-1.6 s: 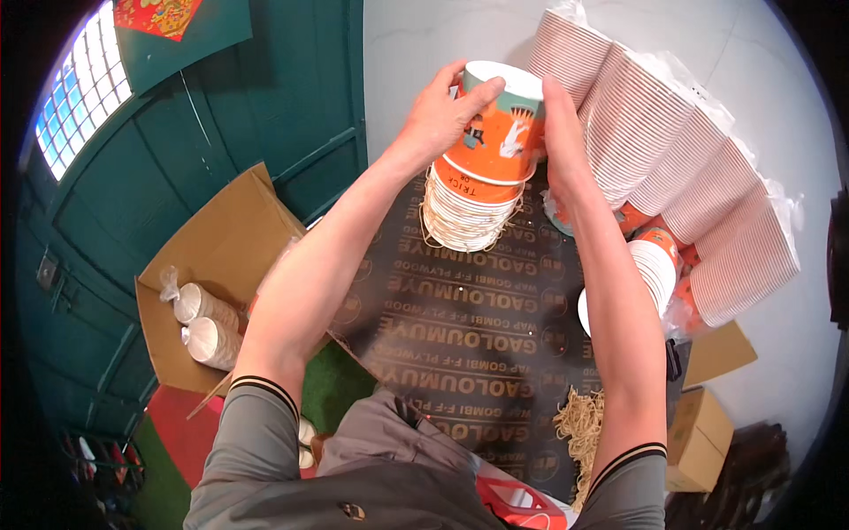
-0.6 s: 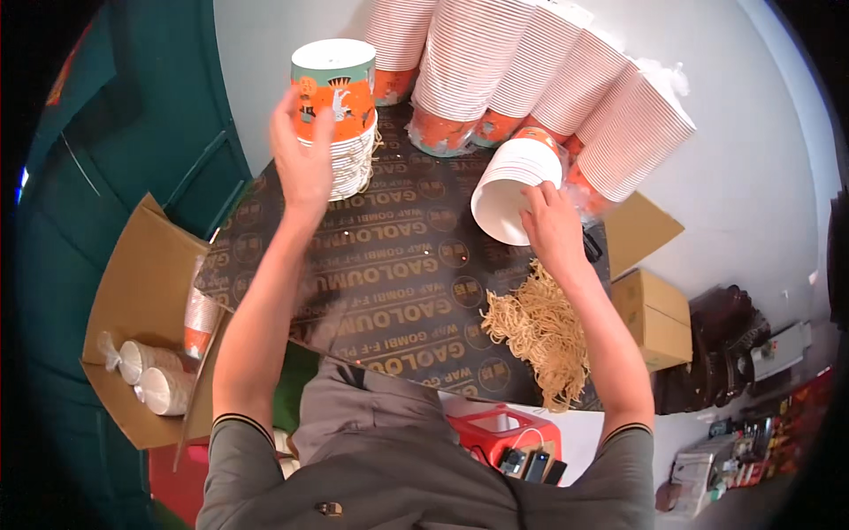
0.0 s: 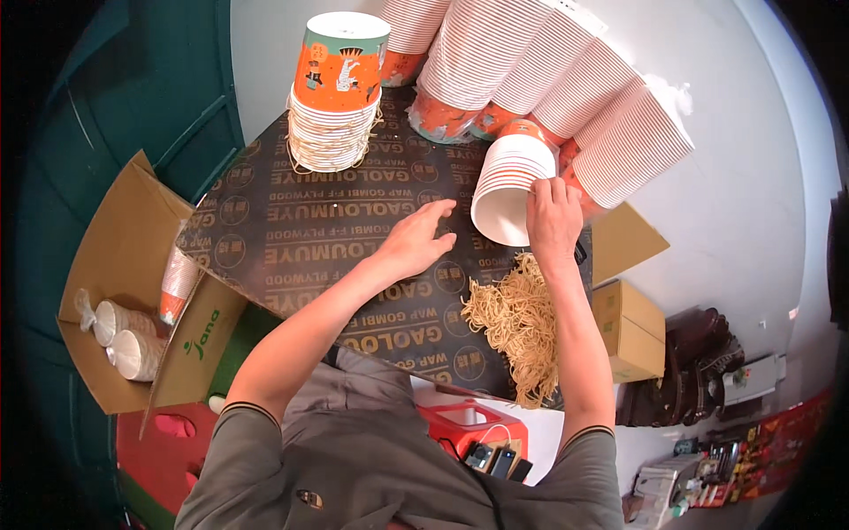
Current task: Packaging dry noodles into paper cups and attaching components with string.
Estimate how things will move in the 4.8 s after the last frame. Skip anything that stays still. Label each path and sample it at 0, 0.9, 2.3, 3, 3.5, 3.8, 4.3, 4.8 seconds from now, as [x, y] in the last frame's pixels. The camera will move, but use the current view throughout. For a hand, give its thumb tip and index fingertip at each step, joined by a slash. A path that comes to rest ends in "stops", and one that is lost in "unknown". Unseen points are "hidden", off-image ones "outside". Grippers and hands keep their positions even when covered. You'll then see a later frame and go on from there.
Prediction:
orange printed paper cup: [509, 213] [501, 217] [393, 268] [377, 266] [401, 277] [424, 288] [406, 290] [416, 288]
left hand: [452, 238]/[450, 202] [470, 217]/[458, 214] [322, 285]/[327, 248] [386, 334]/[399, 318] [397, 352]/[406, 351] [400, 358]/[407, 354] [385, 346]/[381, 349] [394, 360]/[379, 352]
right hand: [534, 191]/[539, 191] [532, 205]/[537, 183] [516, 286]/[520, 284] [595, 260]/[588, 261] [509, 309]/[511, 291] [456, 360]/[438, 335] [447, 366]/[427, 348] [449, 362]/[444, 336]

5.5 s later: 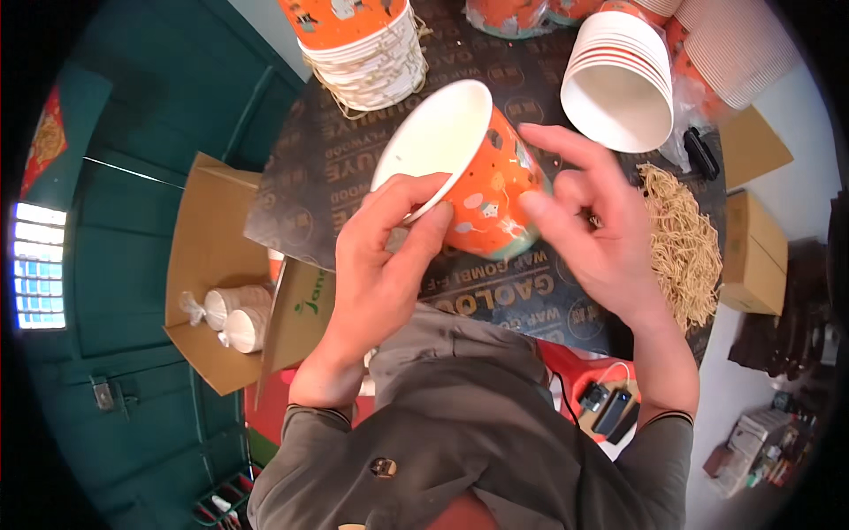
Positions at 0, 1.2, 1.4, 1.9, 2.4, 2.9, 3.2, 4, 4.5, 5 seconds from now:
orange printed paper cup: [464, 172] [482, 186] [484, 188] [473, 195] [468, 198] [469, 165] [465, 160] [397, 164] [407, 175] [407, 175]
piece of tan twine: [593, 219] [517, 218] [515, 223] [469, 235] [466, 244] [479, 253] [495, 245] [519, 289] [537, 291] [531, 265]
left hand: [442, 214]/[450, 184] [436, 171]/[457, 166] [442, 187]/[451, 188] [446, 176]/[460, 174] [445, 187]/[450, 175] [455, 200]/[457, 176] [476, 219]/[481, 192] [435, 222]/[437, 178] [528, 321]/[543, 304] [473, 311]/[481, 302]
right hand: [532, 202]/[529, 139] [501, 182]/[510, 120] [496, 189]/[512, 114] [475, 215]/[462, 156] [472, 223]/[462, 153] [476, 217]/[466, 163] [489, 203]/[495, 175] [510, 249]/[498, 248] [519, 254]/[505, 242] [556, 257]/[542, 236]

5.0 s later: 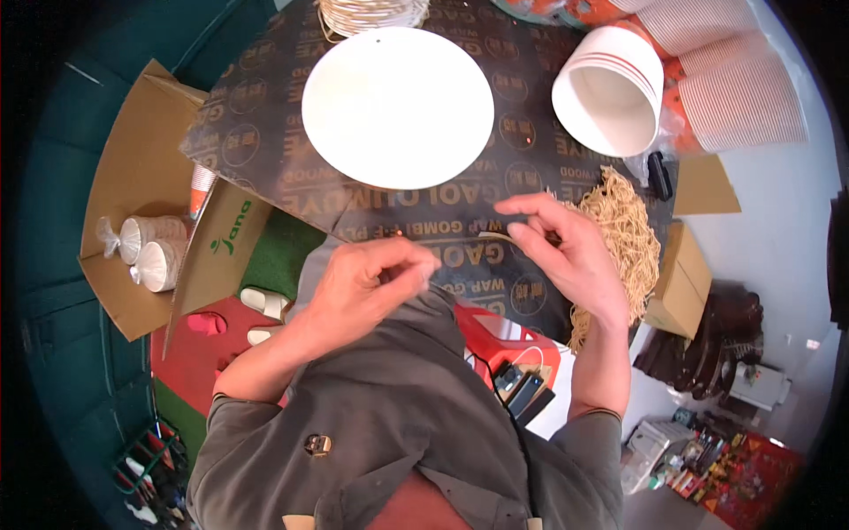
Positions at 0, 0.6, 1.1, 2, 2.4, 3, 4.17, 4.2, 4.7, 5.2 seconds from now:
orange printed paper cup: [398, 109] [398, 109] [398, 109] [398, 109] [398, 109] [398, 109] [400, 128] [401, 129] [390, 141] [388, 145]
piece of tan twine: [491, 236] [469, 278] [454, 276] [468, 274] [433, 267] [481, 230] [469, 215] [468, 214] [471, 220] [467, 198]
left hand: [425, 271]/[432, 264] [437, 292]/[455, 290] [409, 284]/[418, 279] [440, 275]/[446, 281] [424, 268]/[432, 277] [387, 236]/[400, 199] [417, 198]/[440, 158] [417, 198]/[440, 158] [429, 193]/[430, 178] [455, 174]/[435, 165]
right hand: [518, 233]/[508, 210] [485, 263]/[476, 229] [478, 267]/[477, 238] [448, 285]/[452, 263] [444, 275]/[441, 259] [483, 241]/[496, 238] [456, 199]/[471, 197] [455, 199]/[471, 196] [449, 203]/[463, 200] [472, 211]/[482, 186]

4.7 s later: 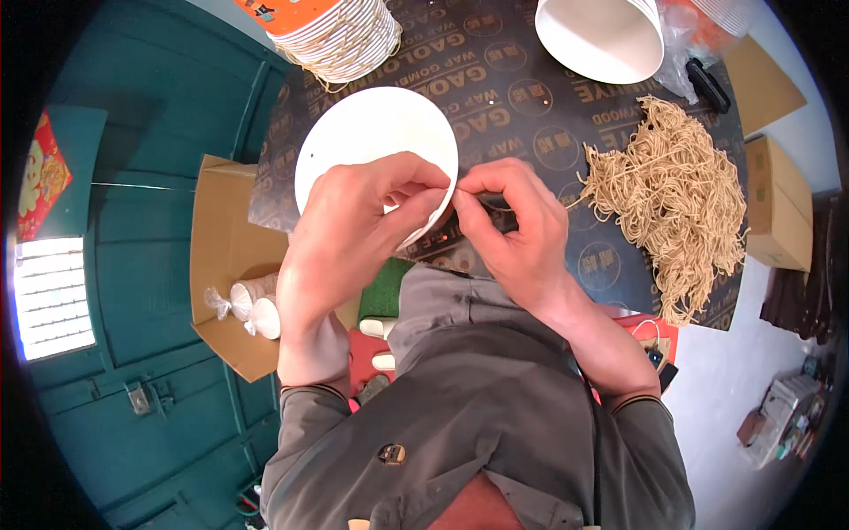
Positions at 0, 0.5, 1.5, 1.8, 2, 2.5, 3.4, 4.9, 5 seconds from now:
orange printed paper cup: [377, 162] [365, 168] [422, 161] stops
piece of tan twine: [488, 204] [465, 185] [495, 151] [494, 166] [504, 157] [505, 140] [506, 148] hidden [318, 84]
left hand: [433, 193]/[434, 178] [439, 168]/[425, 166] [477, 159]/[485, 148] [490, 163]/[496, 160] [504, 177]/[511, 174] [504, 153]/[508, 163] [506, 157]/[509, 154] [498, 167]/[501, 158] [505, 162]/[503, 148]
right hand: [461, 194]/[472, 187] [480, 195]/[477, 167] [503, 149]/[495, 111] [486, 135]/[463, 94] [469, 105]/[445, 77] [520, 172]/[526, 142] [521, 177]/[529, 161] [474, 92]/[432, 67] [381, 104]/[333, 91]

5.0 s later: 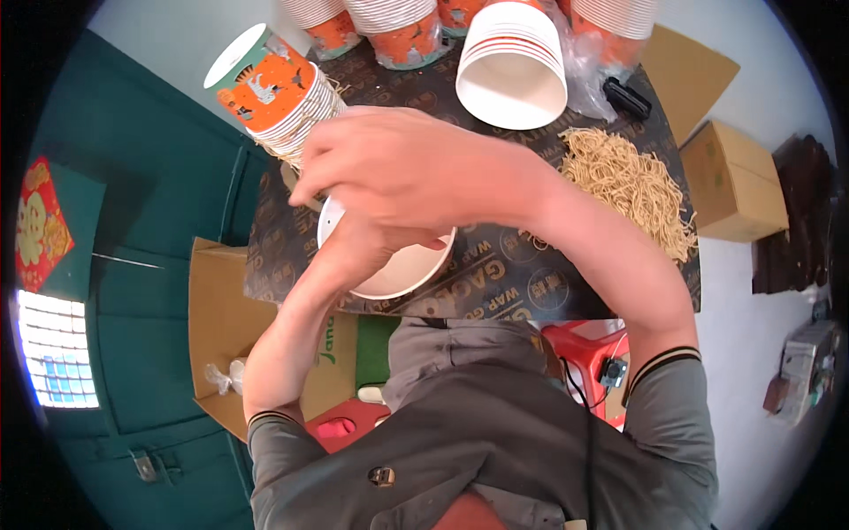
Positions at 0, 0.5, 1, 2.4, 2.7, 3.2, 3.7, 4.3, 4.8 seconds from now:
piece of tan twine: [295, 179] [416, 220] [422, 221] [430, 221] [431, 223] [433, 205] [439, 201] [439, 192] [436, 170]
left hand: [443, 220]/[442, 209] [448, 215]/[447, 209] [448, 221]/[448, 212] [460, 220]/[462, 212] [463, 220]/[468, 214] [456, 202]/[457, 207] [458, 201]/[461, 206] [461, 185]/[470, 181] [419, 71]/[406, 96]
right hand: [339, 192]/[306, 185] [463, 207]/[456, 202] [460, 216]/[460, 218] [490, 213]/[483, 203] [487, 217]/[482, 206] [493, 221]/[490, 218] [497, 226]/[502, 219] [468, 232]/[465, 224] [452, 234]/[449, 230]

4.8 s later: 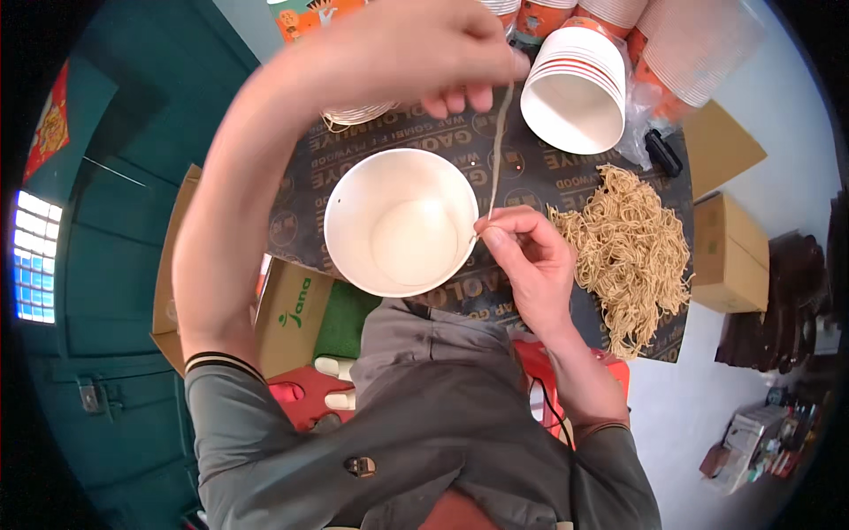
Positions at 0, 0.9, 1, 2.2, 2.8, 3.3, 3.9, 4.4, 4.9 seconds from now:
orange printed paper cup: [401, 223] [401, 223] [401, 223] [401, 223] [401, 223] [401, 223] [410, 228] [421, 218] [400, 196]
piece of tan twine: [497, 166] [518, 196] [521, 194] [507, 204] [505, 208] [507, 210] [501, 220] [505, 221] [521, 216]
left hand: [521, 67]/[491, 83] [474, 229]/[475, 224] [473, 228]/[473, 224] [476, 231]/[478, 223] [469, 231]/[472, 219] [472, 238]/[471, 231] [458, 255]/[456, 234] [474, 272]/[466, 266] [487, 229]/[464, 239]
right hand: [489, 232]/[486, 227] [504, 229]/[499, 226] [509, 231]/[505, 226] [491, 231]/[495, 214] [498, 224]/[481, 226] [495, 225]/[480, 226] [512, 216]/[503, 203] [515, 221]/[507, 201] [635, 237]/[618, 213]

